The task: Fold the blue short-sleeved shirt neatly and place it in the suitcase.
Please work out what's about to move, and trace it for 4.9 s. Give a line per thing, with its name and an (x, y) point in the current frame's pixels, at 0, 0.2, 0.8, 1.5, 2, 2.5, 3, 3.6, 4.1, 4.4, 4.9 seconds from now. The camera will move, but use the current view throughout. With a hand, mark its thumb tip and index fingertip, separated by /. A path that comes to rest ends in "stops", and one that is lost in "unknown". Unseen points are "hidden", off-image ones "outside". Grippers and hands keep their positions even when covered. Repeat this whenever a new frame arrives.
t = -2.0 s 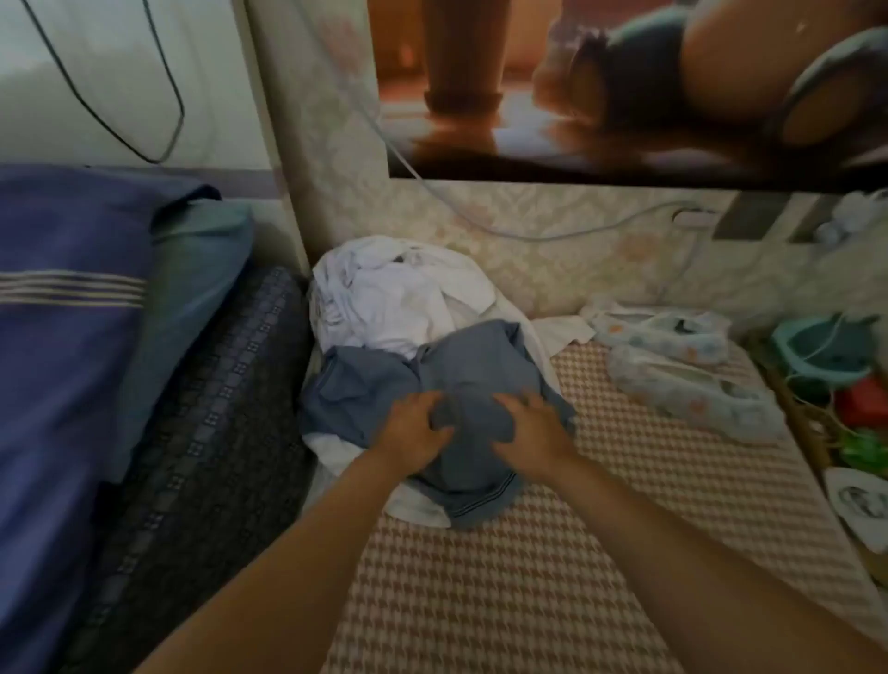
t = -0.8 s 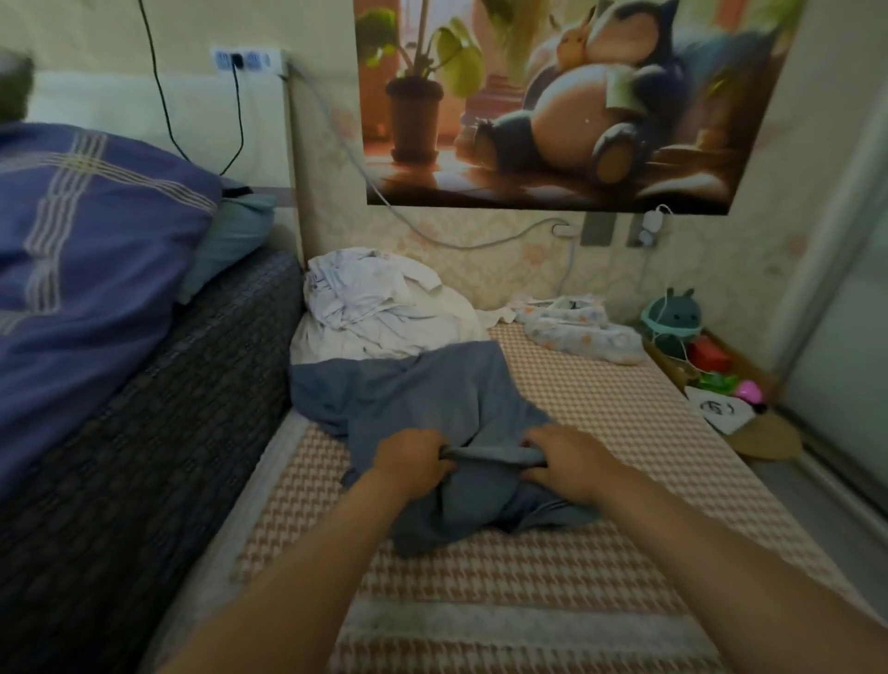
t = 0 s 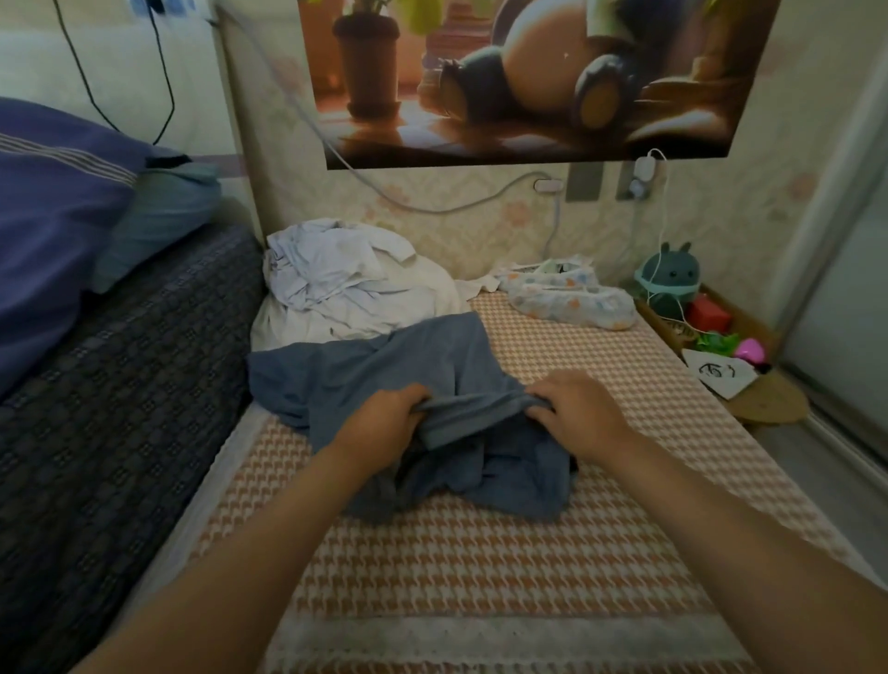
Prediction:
blue short-sleeved polo shirt: (437, 417) (422, 404) (392, 342) (437, 400) (443, 460) (394, 448) (420, 435) (459, 422) (454, 423) (439, 401) (437, 407)
left hand: (422, 404)/(426, 408) (397, 345)/(393, 351) (412, 391)/(410, 376) (414, 382)/(404, 397) (396, 443)/(381, 440) (278, 348)/(287, 348) (417, 369)/(429, 359) (463, 323)/(460, 328) (480, 383)/(479, 366) (442, 490)/(430, 447) (392, 381)/(395, 374)
right hand: (527, 404)/(532, 408) (500, 336)/(520, 359) (455, 375)/(452, 350) (502, 363)/(515, 374) (425, 398)/(412, 382) (339, 361)/(335, 326) (453, 429)/(475, 397) (590, 356)/(582, 368) (524, 386)/(522, 380) (482, 467)/(466, 431) (510, 388)/(506, 382)

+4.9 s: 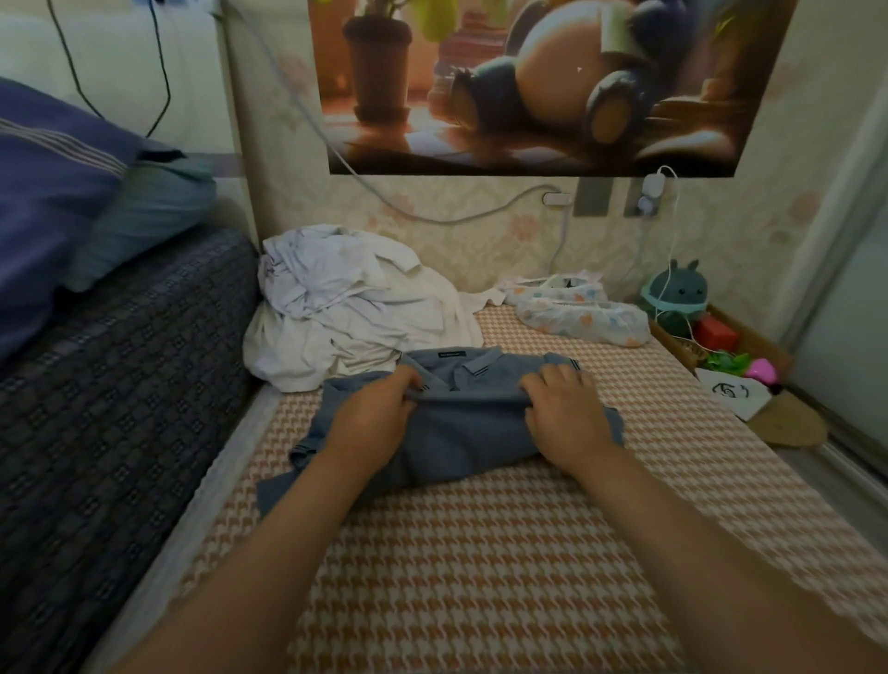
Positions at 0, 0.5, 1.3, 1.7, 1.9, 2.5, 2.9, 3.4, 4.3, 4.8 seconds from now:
blue short-sleeved polo shirt: (458, 428) (455, 425) (453, 446) (470, 449) (490, 513) (491, 510) (526, 493) (523, 476) (497, 481) (480, 468)
left hand: (409, 398)/(412, 391) (413, 466)/(414, 456) (455, 488)/(437, 435) (398, 470)/(396, 477) (457, 519)/(435, 543) (561, 448)/(584, 443) (598, 412)/(590, 429) (525, 357)/(521, 354) (343, 411)/(349, 395) (318, 400)/(335, 401)
right hand: (536, 408)/(532, 401) (502, 455)/(505, 451) (476, 467)/(478, 412) (521, 468)/(528, 478) (527, 475)/(533, 513) (617, 423)/(609, 419) (651, 406)/(645, 388) (628, 378)/(621, 374) (398, 415)/(398, 387) (441, 375)/(431, 366)

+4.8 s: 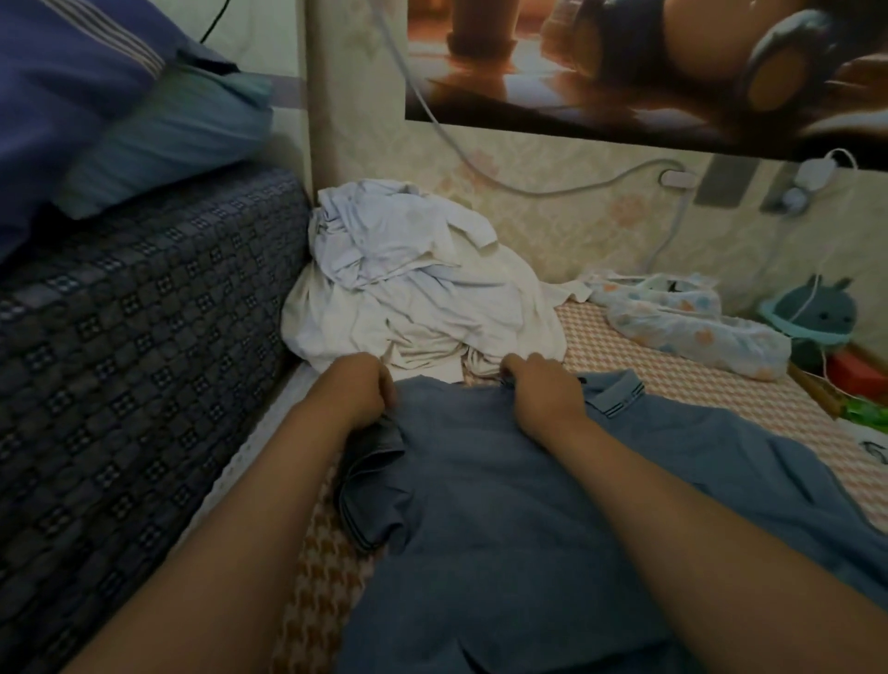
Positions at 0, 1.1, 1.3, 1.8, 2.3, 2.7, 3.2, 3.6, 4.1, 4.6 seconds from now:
blue short-sleeved polo shirt: (569, 521) (610, 612) (628, 641) (670, 662) (679, 655) (616, 529) (592, 513) (582, 491) (603, 501) (633, 499)
left hand: (368, 397)/(389, 401) (460, 652)/(455, 586) outside outside (564, 645)/(538, 642) (599, 520)/(593, 468) (448, 451)/(442, 468) (486, 351)/(455, 315) (461, 440)/(473, 409) (389, 448)/(396, 462)
right hand: (524, 385)/(510, 371) (604, 638)/(565, 608) (693, 669)/(650, 673) outside (850, 668)/outside (678, 478)/(658, 419) (645, 462)/(644, 470) (648, 385)/(644, 385) (550, 458)/(547, 416) (560, 599)/(526, 544)

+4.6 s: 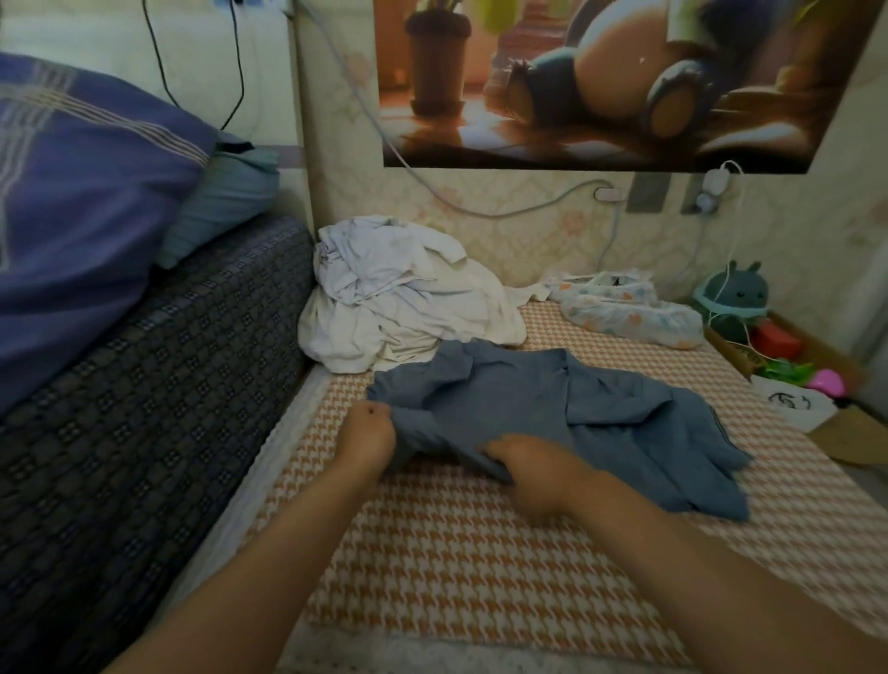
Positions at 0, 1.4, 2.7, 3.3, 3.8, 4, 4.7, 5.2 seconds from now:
blue short-sleeved polo shirt: (548, 424) (522, 446) (549, 439) (542, 436) (568, 440) (570, 444) (553, 453) (541, 462)
left hand: (381, 404)/(387, 416) (577, 408)/(582, 402) (671, 511)/(686, 484) (566, 512)/(593, 470) (387, 472)/(383, 488) (366, 435)/(363, 440) (445, 423)/(438, 396) (442, 407)/(433, 380)
right hand: (502, 493)/(481, 464) (658, 364)/(650, 372) (787, 486)/(790, 479) (693, 509)/(681, 485) (485, 526)/(464, 478) (498, 519)/(461, 473) (476, 426)/(469, 400) (496, 403)/(501, 366)

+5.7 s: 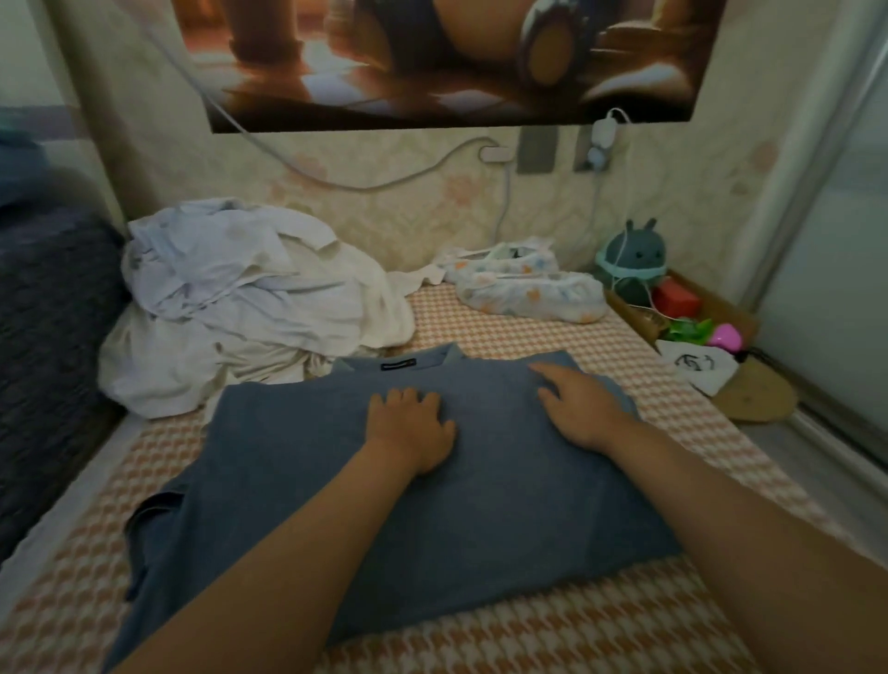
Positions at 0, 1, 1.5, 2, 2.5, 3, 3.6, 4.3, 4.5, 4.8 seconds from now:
blue short-sleeved polo shirt: (409, 493) (400, 478) (354, 499) (357, 504) (352, 503) (345, 499) (329, 498) (339, 500) (339, 504) (332, 505)
left hand: (452, 419)/(430, 398) (663, 470)/(658, 479) (381, 501)/(395, 505) (372, 438)/(375, 411) (286, 399)/(298, 401) (374, 464)/(374, 425) (378, 590)/(338, 589) (146, 513)/(125, 515) (101, 499)/(115, 505) (100, 499)/(100, 535)
right hand: (537, 387)/(530, 362) (641, 380)/(643, 384) (414, 363)/(416, 329) (429, 451)/(426, 395) (399, 430)/(399, 382) (395, 455)/(384, 401) (461, 558)/(426, 500) (247, 539)/(239, 483) (190, 571)/(189, 499) (183, 571)/(179, 520)

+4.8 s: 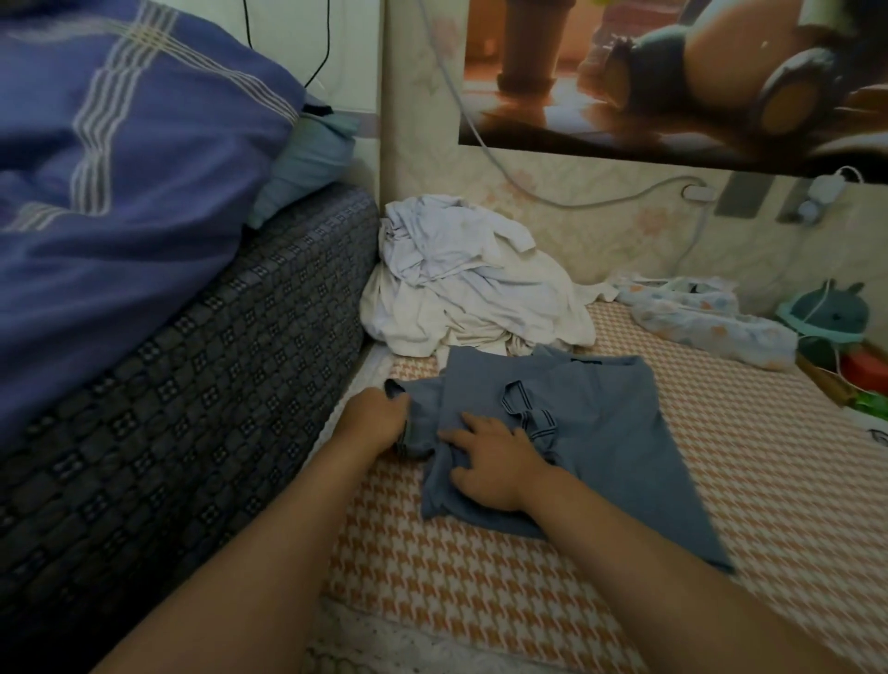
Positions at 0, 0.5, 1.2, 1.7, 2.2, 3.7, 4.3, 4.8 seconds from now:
blue short-sleeved polo shirt: (562, 452) (553, 437) (555, 448) (554, 452) (628, 456) (649, 508) (626, 516) (629, 514)
left hand: (403, 399)/(399, 423) (418, 419)/(407, 427) (464, 432)/(465, 434) (469, 440)/(456, 446) (679, 458)/(659, 442) (625, 477)/(612, 496) (580, 375)/(573, 376) (621, 445)/(595, 406)
right hand: (452, 465)/(439, 430) (410, 396)/(377, 379) (491, 396)/(491, 404) (493, 377)/(478, 374) (643, 375)/(634, 375) (673, 459)/(673, 484) (661, 396)/(659, 411) (642, 414)/(635, 396)

